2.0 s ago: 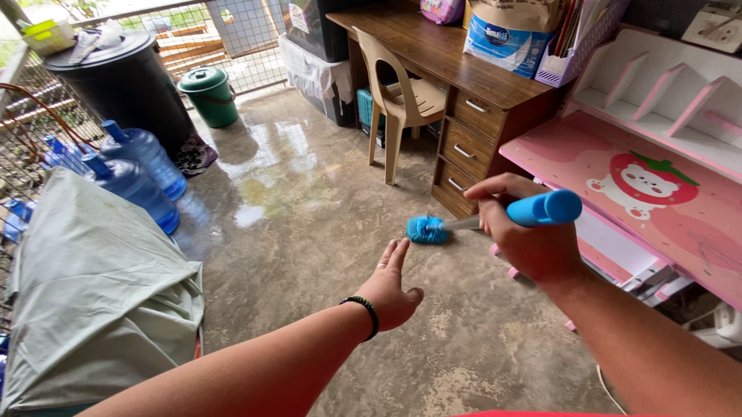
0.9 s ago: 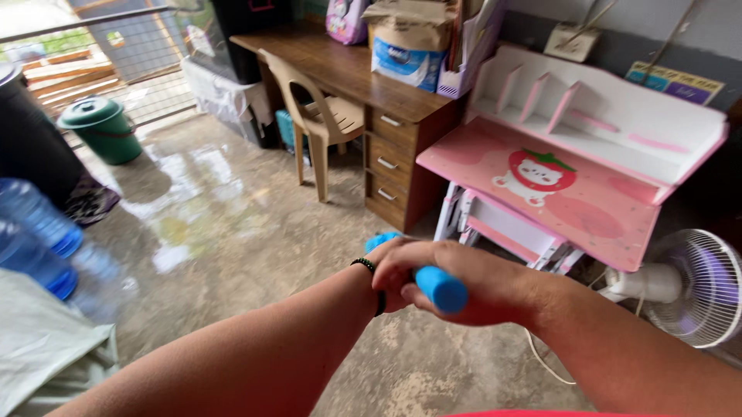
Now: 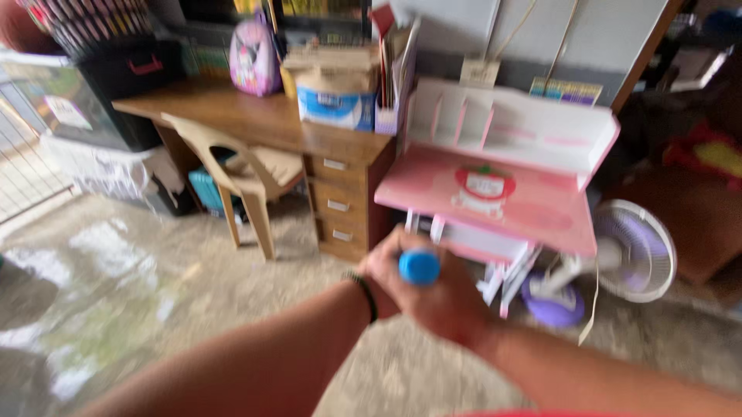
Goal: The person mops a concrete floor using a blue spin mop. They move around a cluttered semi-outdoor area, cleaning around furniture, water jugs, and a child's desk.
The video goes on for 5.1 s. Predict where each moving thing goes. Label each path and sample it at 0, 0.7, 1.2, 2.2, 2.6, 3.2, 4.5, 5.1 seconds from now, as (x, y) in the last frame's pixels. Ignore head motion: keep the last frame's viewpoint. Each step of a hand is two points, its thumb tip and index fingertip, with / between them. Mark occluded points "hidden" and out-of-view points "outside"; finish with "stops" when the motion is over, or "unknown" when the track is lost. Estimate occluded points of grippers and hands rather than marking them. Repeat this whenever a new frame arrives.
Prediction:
blue spin mop with gray handle: (417, 268) (327, 224) (348, 133) (371, 148) (349, 219) (336, 238) (297, 357) (502, 390)
left hand: (426, 265)/(435, 257) (348, 241)/(354, 243) (368, 170)/(368, 154) (377, 135)/(387, 144) (355, 215)/(368, 222) (302, 225)/(311, 235) (384, 328)/(397, 318) (527, 384)/(567, 409)
right hand: (374, 268)/(380, 269) (323, 230)/(320, 228) (348, 76)/(354, 67) (353, 97)/(358, 93) (323, 217)/(319, 213) (324, 252)/(322, 253) (335, 373)/(324, 341) outside

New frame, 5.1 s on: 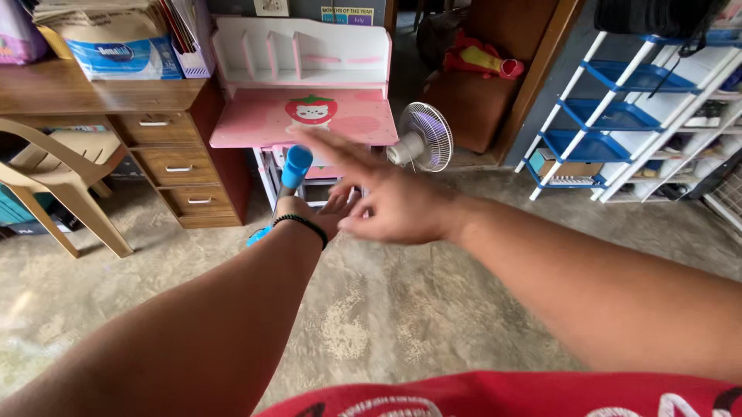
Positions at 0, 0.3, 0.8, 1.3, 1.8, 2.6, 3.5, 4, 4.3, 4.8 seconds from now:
blue spin mop with gray handle: (285, 195) (322, 230) (349, 258) (332, 223) (410, 211) (463, 141) (390, 121) (387, 109) (389, 113) (389, 139)
pink and white child's chair: (319, 180) (319, 180) (319, 180) (319, 180) (319, 180) (319, 180) (311, 159) (310, 167) (306, 172) (277, 222)
left hand: (298, 184)/(328, 192) (330, 225)/(342, 224) (345, 238)/(351, 245) (353, 197)/(364, 218) (394, 233)/(398, 216) (421, 183)/(422, 183) (331, 140)/(336, 149) (337, 145)/(341, 153) (322, 156)/(326, 164) (288, 221)/(288, 227)
right hand: (347, 227)/(303, 135) (360, 247)/(340, 225) (272, 265)/(278, 264) (293, 165)/(286, 177) (447, 176)/(427, 161) (469, 108)/(469, 114) (379, 118)/(379, 125) (375, 106)/(373, 117) (379, 108)/(376, 120) (377, 138)/(375, 146)

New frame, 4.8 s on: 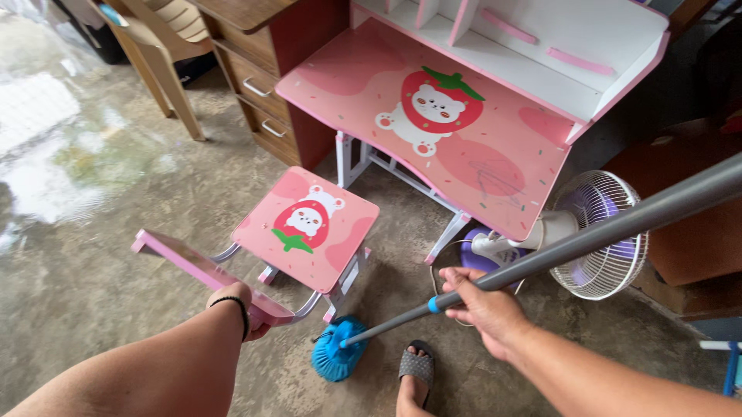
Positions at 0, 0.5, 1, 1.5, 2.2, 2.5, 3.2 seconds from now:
blue spin mop with gray handle: (475, 290) (446, 263) outside hidden hidden outside outside
pink and white child's chair: (278, 253) (234, 275) stops
left hand: (246, 294)/(248, 296) (304, 284)/(297, 274) outside/(498, 357) outside outside outside outside
right hand: (453, 274)/(443, 278) (417, 227)/(440, 226) unknown

